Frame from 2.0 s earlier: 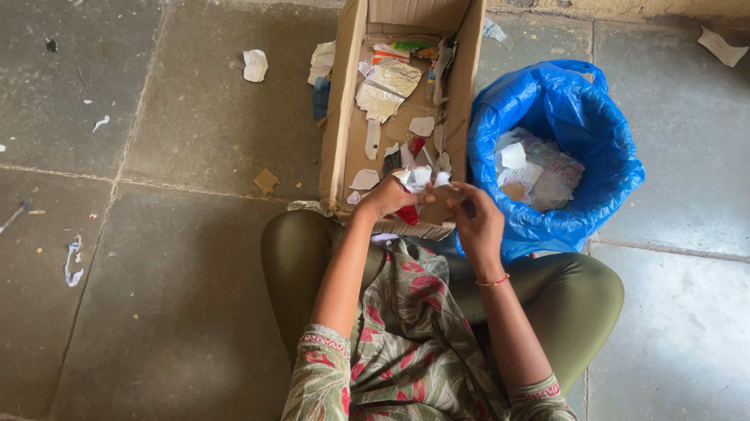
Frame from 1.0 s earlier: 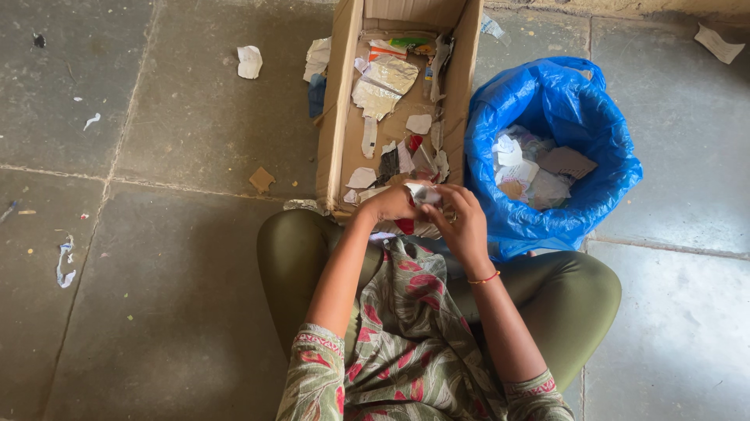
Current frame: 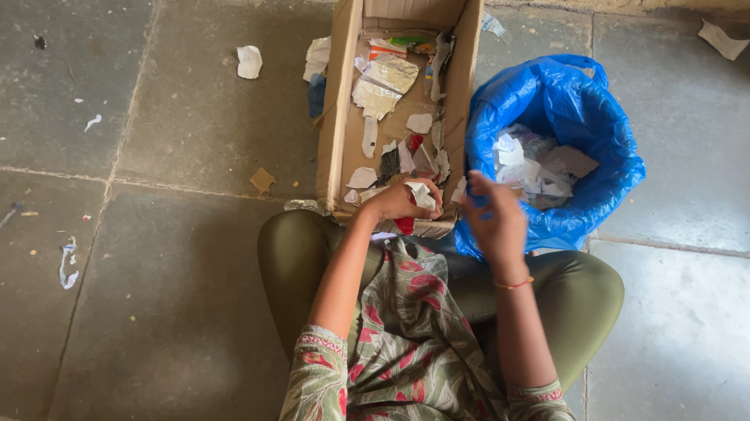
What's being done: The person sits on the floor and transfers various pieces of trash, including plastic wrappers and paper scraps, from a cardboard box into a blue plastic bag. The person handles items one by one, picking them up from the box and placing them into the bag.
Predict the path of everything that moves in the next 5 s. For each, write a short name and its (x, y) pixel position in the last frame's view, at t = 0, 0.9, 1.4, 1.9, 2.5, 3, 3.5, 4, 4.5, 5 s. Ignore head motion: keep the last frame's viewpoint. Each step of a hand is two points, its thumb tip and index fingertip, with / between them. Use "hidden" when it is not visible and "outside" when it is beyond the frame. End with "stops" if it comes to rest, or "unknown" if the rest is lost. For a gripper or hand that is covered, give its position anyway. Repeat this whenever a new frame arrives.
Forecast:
long torn white paper piece: (421, 195) (576, 160) (585, 176) stops
dark red plastic wrapper: (404, 225) (403, 223) (402, 204) (401, 209) (561, 144) stops
silver wrapper with red edge: hidden hidden hidden hidden hidden hidden (420, 174) (417, 170) (418, 179) (427, 188)
left hand: (435, 218)/(437, 204) (436, 218)/(437, 206) (425, 188)/(424, 172) (417, 184)/(424, 170) (425, 168)/(424, 161) (427, 182)/(434, 148) (414, 173)/(419, 165) (419, 186)/(416, 164) (407, 175)/(403, 160) (415, 202)/(423, 158)
right hand: (461, 200)/(474, 174) (538, 187)/(549, 162) (422, 210)/(440, 178) (426, 212)/(430, 203) (566, 192)/(559, 170) (502, 190)/(495, 178) (481, 192)/(476, 180) (431, 193)/(439, 167) (513, 170)/(533, 150) (435, 219)/(448, 181)

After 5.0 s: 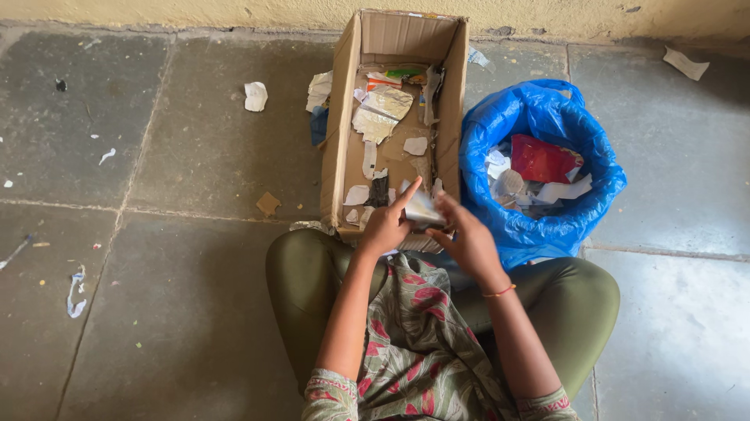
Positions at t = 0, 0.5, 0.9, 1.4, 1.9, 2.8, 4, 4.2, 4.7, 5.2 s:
silver wrapper with red edge: (423, 208) (502, 189) (513, 187) (513, 187) (513, 187) hidden hidden hidden hidden hidden
red mesh piece: (406, 222) (406, 222) (406, 222) (406, 222) (400, 227) (422, 200) (416, 195) (418, 196) (414, 193) (410, 180)
flat red packet: hidden hidden hidden hidden hidden (593, 168) (587, 164) (599, 152) (558, 183) (546, 177)
beige folded paper piece: hidden hidden hidden hidden (427, 227) (532, 153) hidden hidden hidden hidden
left hand: (412, 220)/(417, 177) (416, 208)/(408, 171) (424, 203)/(419, 180) (426, 218)/(425, 167) (407, 232)/(411, 227) (424, 186)/(422, 177) (417, 182)/(414, 175) (417, 183)/(414, 176) (414, 182)/(410, 174) (407, 174)/(403, 161)
right hand: (432, 234)/(442, 198) (545, 192)/(555, 172) (480, 213)/(485, 199) (401, 265)/(392, 250) (403, 268)/(389, 256) (542, 158)/(546, 152) (504, 194)/(496, 178) (540, 184)/(553, 147) (515, 182)/(520, 174) (408, 193)/(417, 171)

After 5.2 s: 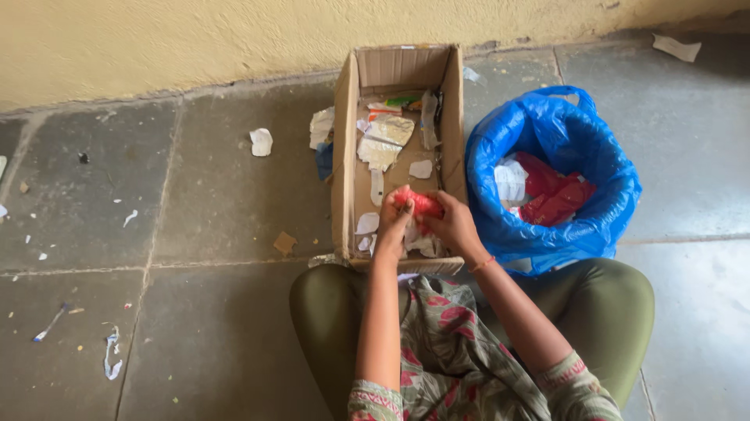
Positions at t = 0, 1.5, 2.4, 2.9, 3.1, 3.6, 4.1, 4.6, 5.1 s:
red mesh piece: (418, 205) (510, 195) stops
small lavender-white paper scrap: hidden (417, 217) (533, 201) stops
small corrugated cardboard scrap: hidden hidden (436, 219) (452, 238) (449, 228) (531, 204) (548, 186) stops
pale gold foil wrapper: (386, 141) (386, 141) (386, 141) (386, 141) (386, 141) (386, 141) (386, 141) (391, 129) (419, 203)
orange and white wrapper: (384, 111) (384, 111) (384, 111) (384, 111) (384, 111) (384, 111) (384, 111) (384, 111) (409, 163)
rounded white paper scrap: (421, 170) (421, 170) (421, 170) (421, 170) (421, 170) (421, 170) (421, 170) (421, 170) (429, 187)
left hand: (414, 199)/(409, 185) (415, 196)/(417, 185) (427, 203)/(445, 200) (454, 251)/(460, 229) (456, 252)/(461, 210) (464, 241)/(458, 203) (423, 191)/(415, 176) (402, 122)/(384, 104) (421, 225)/(412, 201)
right hand: (418, 217)/(424, 195) (512, 193)/(522, 163) (564, 190)/(578, 167) (455, 241)/(444, 225) (450, 245)/(448, 223) (528, 198)/(531, 180) (435, 246)/(423, 225) (428, 254)/(419, 235) (424, 250)/(422, 239)

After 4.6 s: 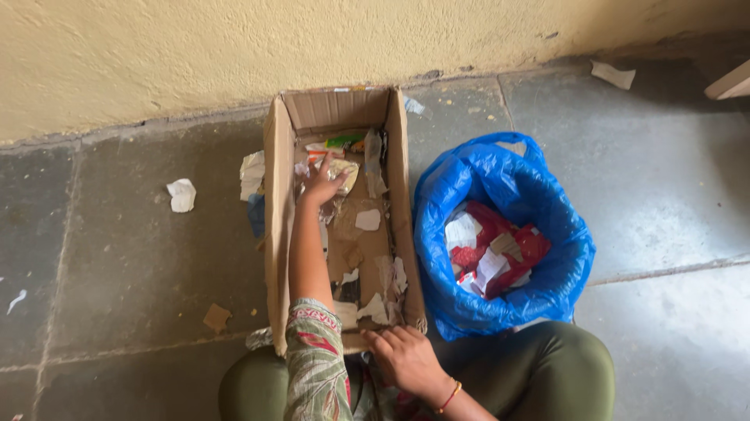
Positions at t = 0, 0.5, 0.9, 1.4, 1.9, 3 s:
pale gold foil wrapper: (337, 178) (373, 259) (380, 294) (359, 329) (381, 320) (372, 320)
orange and white wrapper: (322, 153) (356, 224) (351, 279) stops
black and silver wrapper: (348, 291) (356, 291) (363, 290) (373, 289) (392, 266) (369, 276)
rounded white paper scrap: (368, 220) (379, 256) (371, 302) hidden hidden hidden
left hand: (349, 173)/(328, 152) (374, 289)/(364, 257) (381, 324)/(374, 304) (383, 318)/(386, 296) (397, 305)/(394, 294) (364, 293)/(363, 284)
right hand: (379, 353)/(367, 331) (373, 350)/(370, 336) (376, 352)/(377, 343) (387, 336)/(404, 308) (403, 289)/(409, 280) (394, 311)/(394, 291)

